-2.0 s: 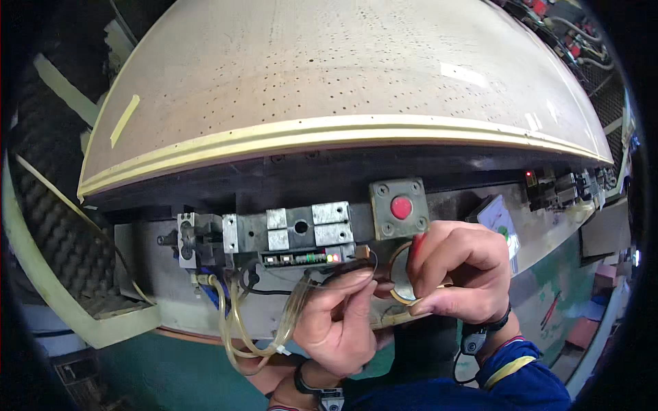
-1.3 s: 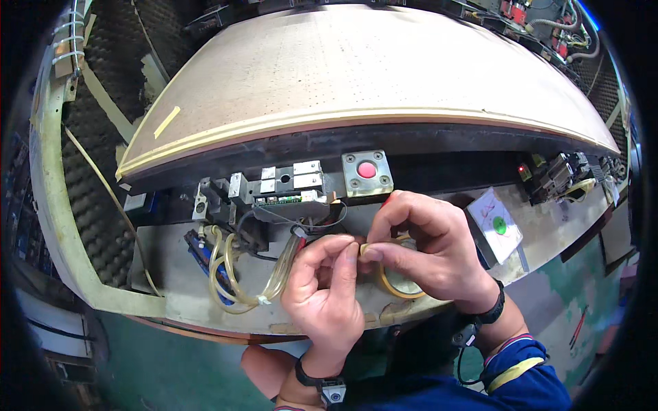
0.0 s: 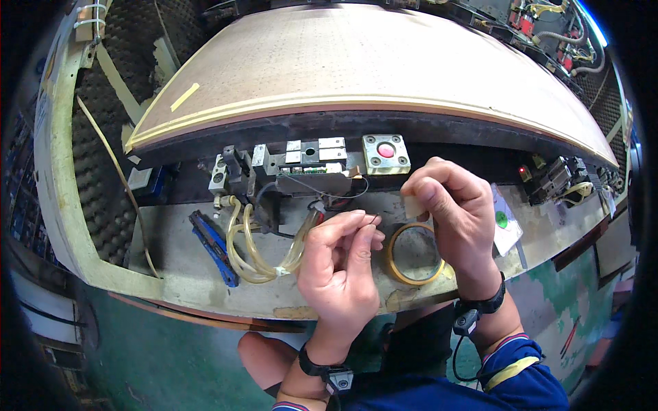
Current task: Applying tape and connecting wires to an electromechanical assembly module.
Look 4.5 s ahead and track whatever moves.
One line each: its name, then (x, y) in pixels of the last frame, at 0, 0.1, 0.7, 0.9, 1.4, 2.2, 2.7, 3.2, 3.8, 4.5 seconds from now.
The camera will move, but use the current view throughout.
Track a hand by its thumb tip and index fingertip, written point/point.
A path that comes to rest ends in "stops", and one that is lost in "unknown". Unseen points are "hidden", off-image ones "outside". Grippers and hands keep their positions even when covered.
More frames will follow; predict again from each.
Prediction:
small piece of tan tape: (414, 206) (412, 210) (384, 229) (380, 236) (377, 220) (379, 214) (378, 216) stops
left hand: (368, 227)/(356, 215) (366, 227)/(356, 214) (362, 230)/(361, 217) (362, 231)/(360, 215) (367, 228)/(363, 212) (370, 234)/(366, 211) (369, 234)/(365, 214) (369, 232)/(366, 215) (374, 230)/(373, 217) (378, 230)/(372, 216)
right hand: (411, 188)/(405, 190) (412, 194)/(404, 187) (382, 243)/(389, 215) (383, 238)/(391, 221) (383, 226)/(391, 213) (380, 219)/(391, 204) (375, 225)/(390, 210) (382, 220)/(398, 200) (394, 224)/(395, 208) (394, 218)/(398, 206)

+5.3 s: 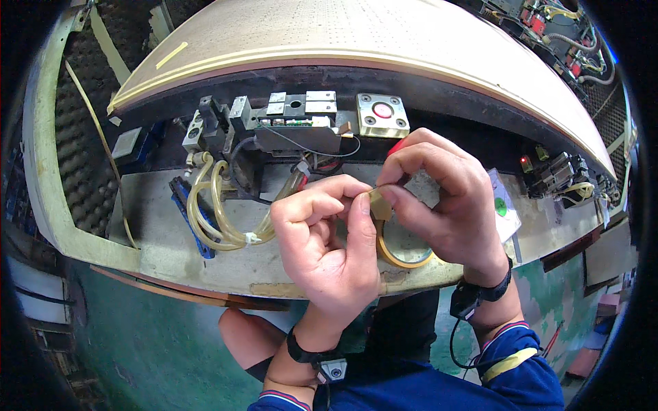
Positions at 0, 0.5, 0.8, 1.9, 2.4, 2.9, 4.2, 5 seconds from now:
small piece of tan tape: (379, 203) (379, 200) (379, 191) (382, 195) (378, 192) (380, 191) (376, 196) (362, 205)
left hand: (365, 204)/(332, 198) (363, 205)/(330, 197) (361, 205)/(330, 195) (364, 201)/(340, 195) (364, 202)/(345, 195) (361, 198)/(364, 184) (360, 197)/(339, 200) (359, 219)/(364, 208)
right hand: (388, 197)/(392, 181) (385, 191)/(390, 179) (382, 204)/(384, 171) (387, 202)/(385, 167) (385, 196)/(384, 181) (384, 196)/(388, 185) (388, 189)/(385, 176) (378, 203)/(382, 197)

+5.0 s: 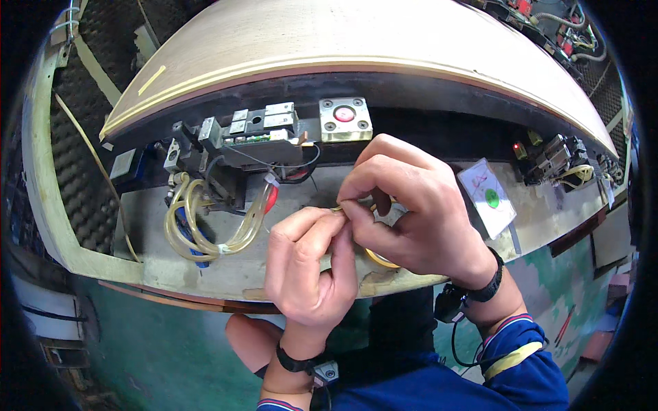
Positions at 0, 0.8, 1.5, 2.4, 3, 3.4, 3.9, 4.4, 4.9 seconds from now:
small piece of tan tape: (337, 209) (321, 191) (334, 207) (333, 207) (336, 203) (340, 198) stops
left hand: (338, 222)/(338, 212) (318, 207)/(302, 190) (337, 212)/(316, 203) (331, 213)/(326, 207) (326, 213)/(331, 204) (325, 202)/(311, 187) (330, 202)/(320, 198) (324, 203)/(321, 195) (317, 206)/(313, 197)
right hand: (353, 205)/(355, 199) (348, 205)/(334, 166) (351, 202)/(345, 195) (353, 211)/(347, 202) (348, 214)/(349, 194) (351, 208)/(344, 182) (353, 201)/(350, 183) (349, 199)/(346, 190) (344, 201)/(337, 184)

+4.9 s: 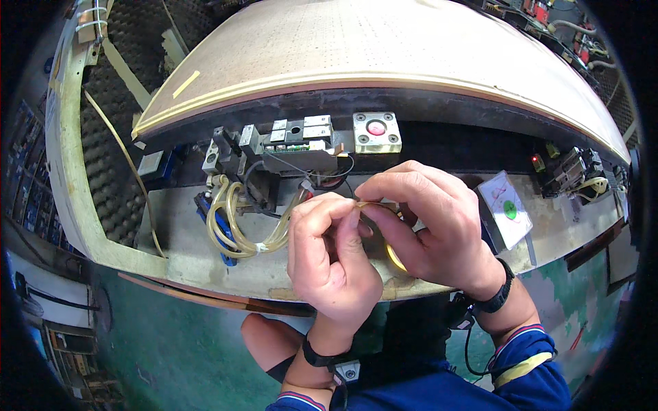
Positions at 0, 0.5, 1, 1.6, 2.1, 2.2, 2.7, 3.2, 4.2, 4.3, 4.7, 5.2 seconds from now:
small piece of tan tape: (365, 203) (374, 196) (377, 196) (381, 196) (382, 197) (380, 192) (372, 198) (364, 200) (365, 206) stops
left hand: (348, 212)/(345, 203) (363, 209)/(357, 201) (378, 215)/(354, 194) (368, 204)/(365, 191) (372, 204)/(367, 196) (370, 205)/(364, 200) (363, 203)/(356, 195) (361, 203)/(345, 197) (361, 205)/(350, 208) (362, 206)/(350, 207) (361, 207)/(353, 201) (358, 209)/(352, 202)
right hand: (373, 208)/(368, 192) (382, 205)/(381, 190) (385, 210)/(376, 198) (393, 196)/(392, 184) (390, 197)/(387, 181) (389, 201)/(383, 177) (389, 203)/(385, 192) (388, 198)/(385, 192) (385, 200)/(381, 195) (385, 200)/(381, 195) (383, 205)/(381, 198) (380, 208)/(374, 196)

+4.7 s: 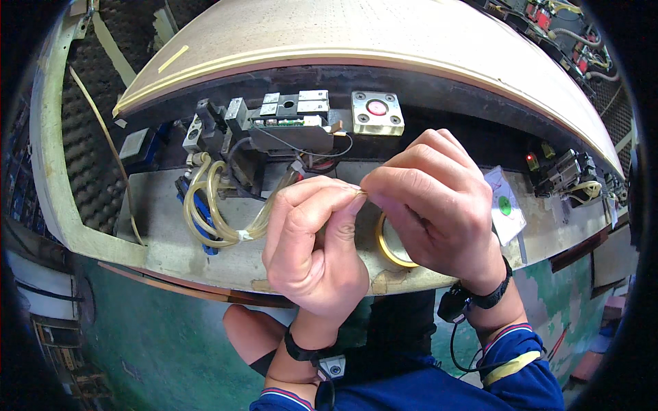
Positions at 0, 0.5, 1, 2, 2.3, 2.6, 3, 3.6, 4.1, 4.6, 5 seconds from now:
small piece of tan tape: (360, 190) (365, 191) (359, 189) (367, 194) (367, 195) (352, 196) (355, 200) (354, 203) (354, 204) (362, 200) (371, 191)
left hand: (356, 194)/(347, 187) (352, 195)/(347, 187) (354, 193)/(340, 185) (346, 196)/(350, 190) (346, 197)/(349, 189) (348, 200)/(336, 189) (348, 201)/(344, 195) (352, 203)/(341, 208) (355, 203)/(341, 210) (361, 206)/(353, 203) (353, 201)/(357, 199)
right hand: (379, 192)/(378, 184) (375, 195)/(371, 182) (379, 192)/(372, 182) (375, 194)/(371, 179) (370, 201)/(372, 185) (368, 204)/(370, 189) (373, 209)/(374, 197) (377, 208)/(376, 201) (375, 205)/(377, 198) (381, 202)/(378, 188) (376, 198)/(371, 175)

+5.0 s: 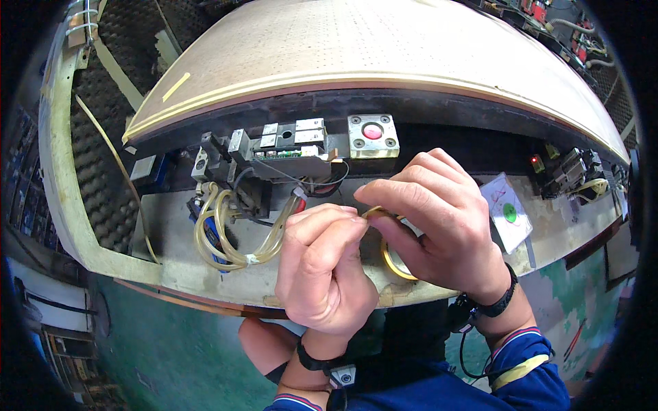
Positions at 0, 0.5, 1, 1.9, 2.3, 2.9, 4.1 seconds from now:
small piece of tan tape: (371, 212) (358, 213) (355, 219) (364, 215) (362, 217) (375, 196) (376, 201)
left hand: (354, 221)/(357, 220) (349, 220)/(337, 208) (354, 221)/(340, 212) (354, 216)/(346, 216) (352, 218)/(349, 215) (361, 215)/(337, 208) (363, 210)/(362, 200)
right hand: (377, 217)/(370, 197) (375, 220)/(376, 212) (377, 219)/(373, 209) (382, 216)/(377, 208) (379, 219)/(376, 211) (391, 204)/(385, 181) (392, 202)/(385, 191)

